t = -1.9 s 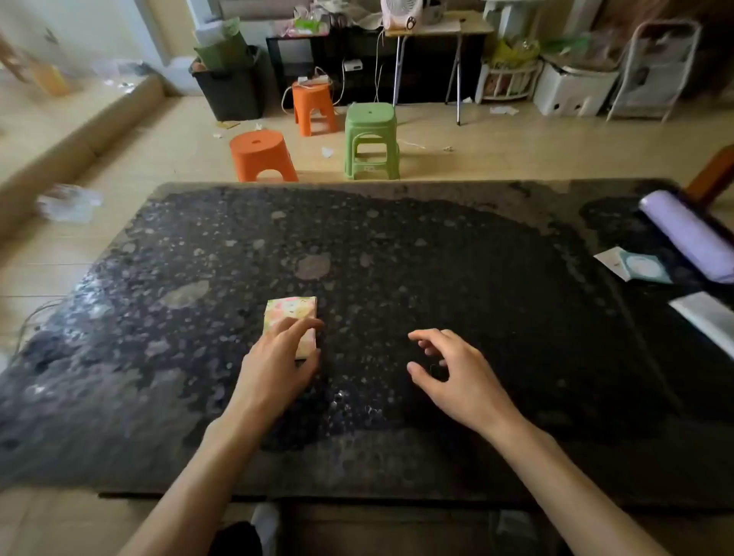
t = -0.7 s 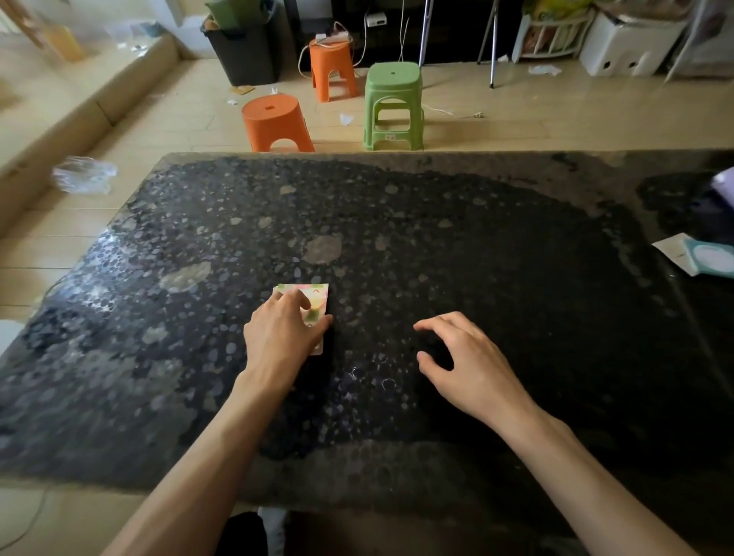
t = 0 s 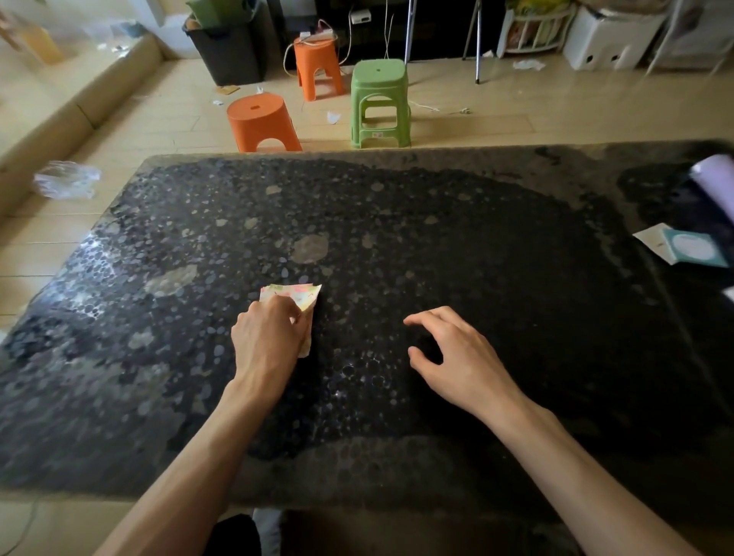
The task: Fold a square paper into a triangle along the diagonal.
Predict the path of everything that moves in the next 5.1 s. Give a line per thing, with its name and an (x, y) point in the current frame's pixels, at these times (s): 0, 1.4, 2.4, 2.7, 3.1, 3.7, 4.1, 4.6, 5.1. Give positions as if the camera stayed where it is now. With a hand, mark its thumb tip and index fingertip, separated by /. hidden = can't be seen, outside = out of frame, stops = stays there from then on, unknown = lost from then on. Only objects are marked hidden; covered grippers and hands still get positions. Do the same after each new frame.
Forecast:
floral paper sheet with white back: (289, 314) (437, 356) (397, 410) (400, 412) (396, 402) (392, 394) (398, 389) stops
left hand: (303, 306)/(293, 314) (406, 355)/(386, 330) (388, 391)/(396, 377) (403, 443)/(403, 433) (398, 429)/(400, 415) (405, 406)/(394, 411) (399, 389)/(382, 399) (397, 386)/(380, 395) (399, 389)/(396, 370)
right hand: (409, 344)/(404, 312) (452, 354)/(472, 325) (443, 407)/(436, 387) (444, 423)/(436, 412) (433, 421)/(430, 413) (428, 396)/(439, 396) (428, 390)/(448, 397) stops

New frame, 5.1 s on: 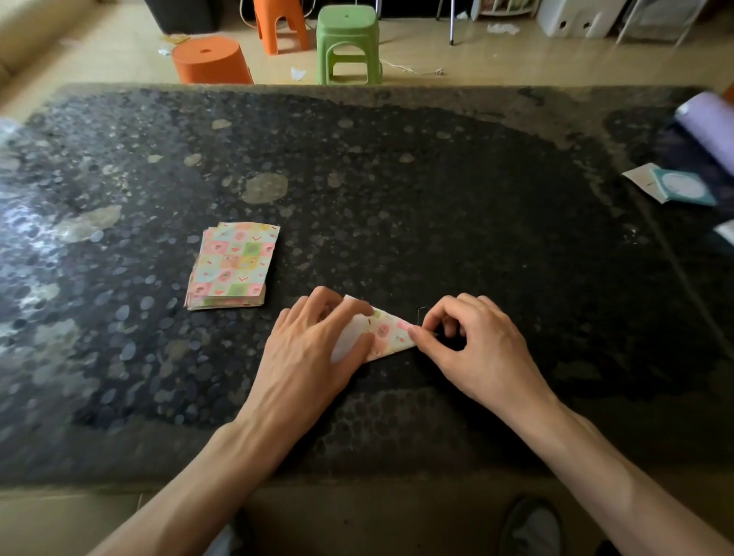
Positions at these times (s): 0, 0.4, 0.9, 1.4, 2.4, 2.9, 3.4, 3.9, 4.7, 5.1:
left hand: (372, 337)/(369, 316) (374, 344)/(383, 323) (377, 342)/(384, 324) (376, 344)/(385, 324) (377, 345)/(386, 326) (379, 348)/(386, 325) (379, 345)/(384, 325) stops
right hand: (411, 332)/(430, 337) (409, 330)/(430, 335) (408, 329)/(429, 334) (407, 328)/(430, 333) (424, 326)/(430, 329) (408, 347)/(401, 326) (409, 346)/(402, 325) (398, 348)/(403, 327) (389, 347)/(401, 327) (378, 349)/(400, 327)

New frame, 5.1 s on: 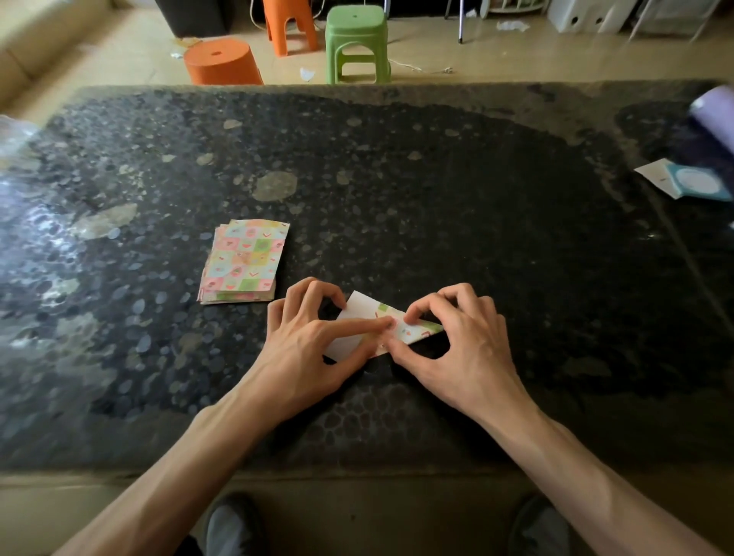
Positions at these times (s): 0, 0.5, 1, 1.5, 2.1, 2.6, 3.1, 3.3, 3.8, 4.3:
left hand: (374, 343)/(387, 320) (370, 349)/(388, 313) (372, 350)/(391, 315) (370, 353)/(381, 315) (371, 353)/(375, 336) (383, 355)/(373, 339) (390, 347)/(380, 336) (391, 343)/(393, 330) (393, 345)/(395, 330) (387, 344)/(393, 332)
right hand: (386, 344)/(408, 323) (375, 348)/(411, 323) (376, 347)/(410, 320) (370, 348)/(410, 319) (364, 356)/(409, 317) (382, 343)/(410, 318) (400, 343)/(408, 320) (407, 335)/(408, 319) (428, 330)/(412, 319) (448, 331)/(425, 309)

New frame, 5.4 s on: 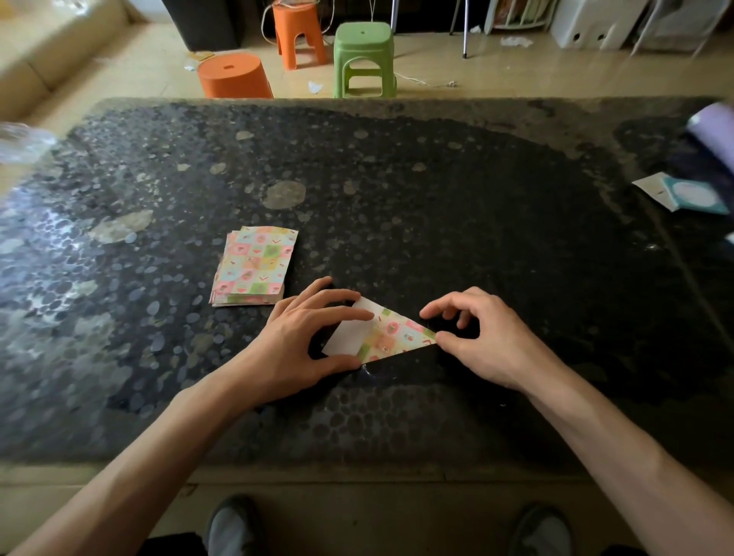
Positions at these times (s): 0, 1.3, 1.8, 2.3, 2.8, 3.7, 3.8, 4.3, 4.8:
left hand: (360, 361)/(372, 311) (378, 348)/(364, 325) (369, 365)/(374, 356) (385, 350)/(378, 348) (394, 364)/(389, 361) (383, 369)/(390, 360) stops
right hand: (435, 334)/(421, 315) (374, 370)/(377, 336) (401, 354)/(383, 334) (397, 371)/(394, 360) (409, 368)/(402, 355) (402, 357)/(400, 351) (400, 358)/(399, 352) stops

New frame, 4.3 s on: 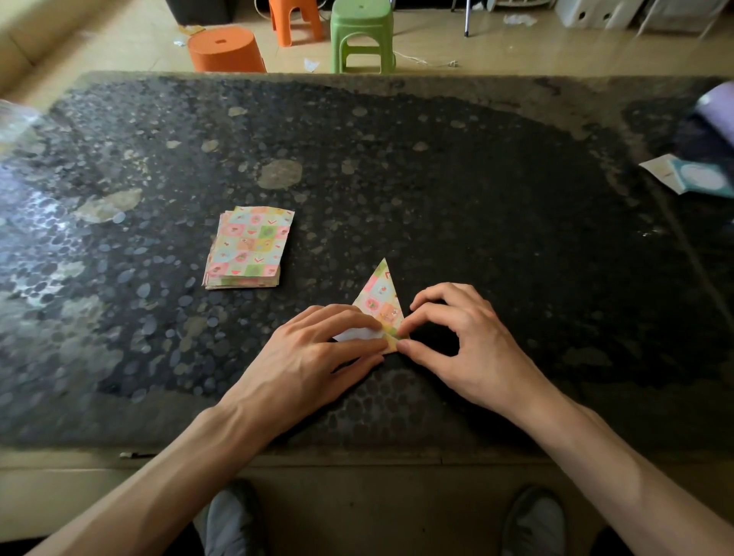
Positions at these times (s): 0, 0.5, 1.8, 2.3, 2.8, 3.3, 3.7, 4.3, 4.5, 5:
left hand: (379, 354)/(388, 339) (380, 354)/(389, 340) (393, 348)/(385, 339) (388, 347)/(386, 339) (386, 348)/(389, 336) (393, 349)/(389, 333) (396, 346)/(389, 333) (396, 347)/(389, 333) (396, 346)/(388, 334) (388, 354)/(386, 330)
right hand: (399, 344)/(399, 335) (397, 345)/(399, 335) (393, 347)/(397, 336) (385, 351)/(397, 333) (381, 350)/(398, 332) (385, 351)/(396, 332) (398, 344)/(396, 331) (403, 341)/(394, 327) (390, 339)/(395, 327) (383, 345)/(395, 327)

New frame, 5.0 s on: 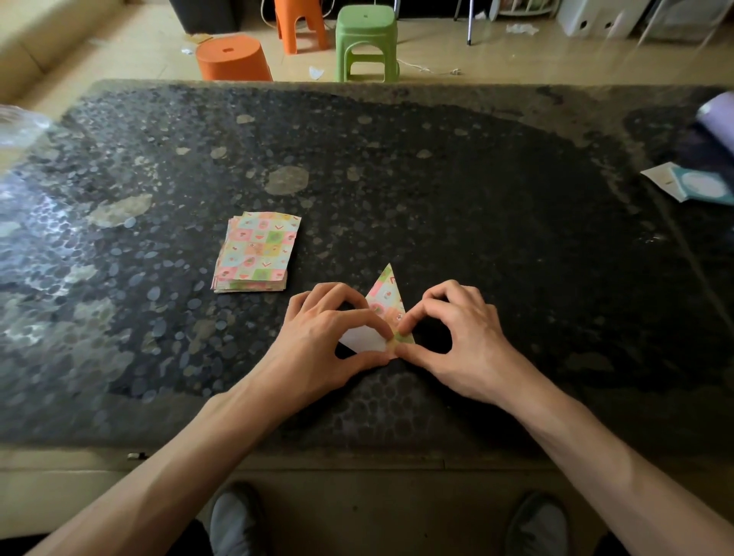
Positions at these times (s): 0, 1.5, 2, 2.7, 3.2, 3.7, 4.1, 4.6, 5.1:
floral paper sheet with white back: (382, 320) (393, 319) (394, 319) (395, 317) (396, 312) stops
left hand: (393, 357)/(391, 334) (379, 348)/(394, 306) (384, 369)/(394, 315) (386, 361)/(392, 334) (391, 354)/(392, 338) (383, 327)/(372, 333) (381, 323)/(359, 335) stops
right hand: (388, 349)/(400, 331) (425, 328)/(432, 290) (429, 326)/(420, 308) (415, 364)/(413, 335) (424, 350)/(421, 346) (422, 329)/(429, 332) (416, 332)/(429, 336) (413, 331)/(429, 336) (410, 325)/(429, 336)

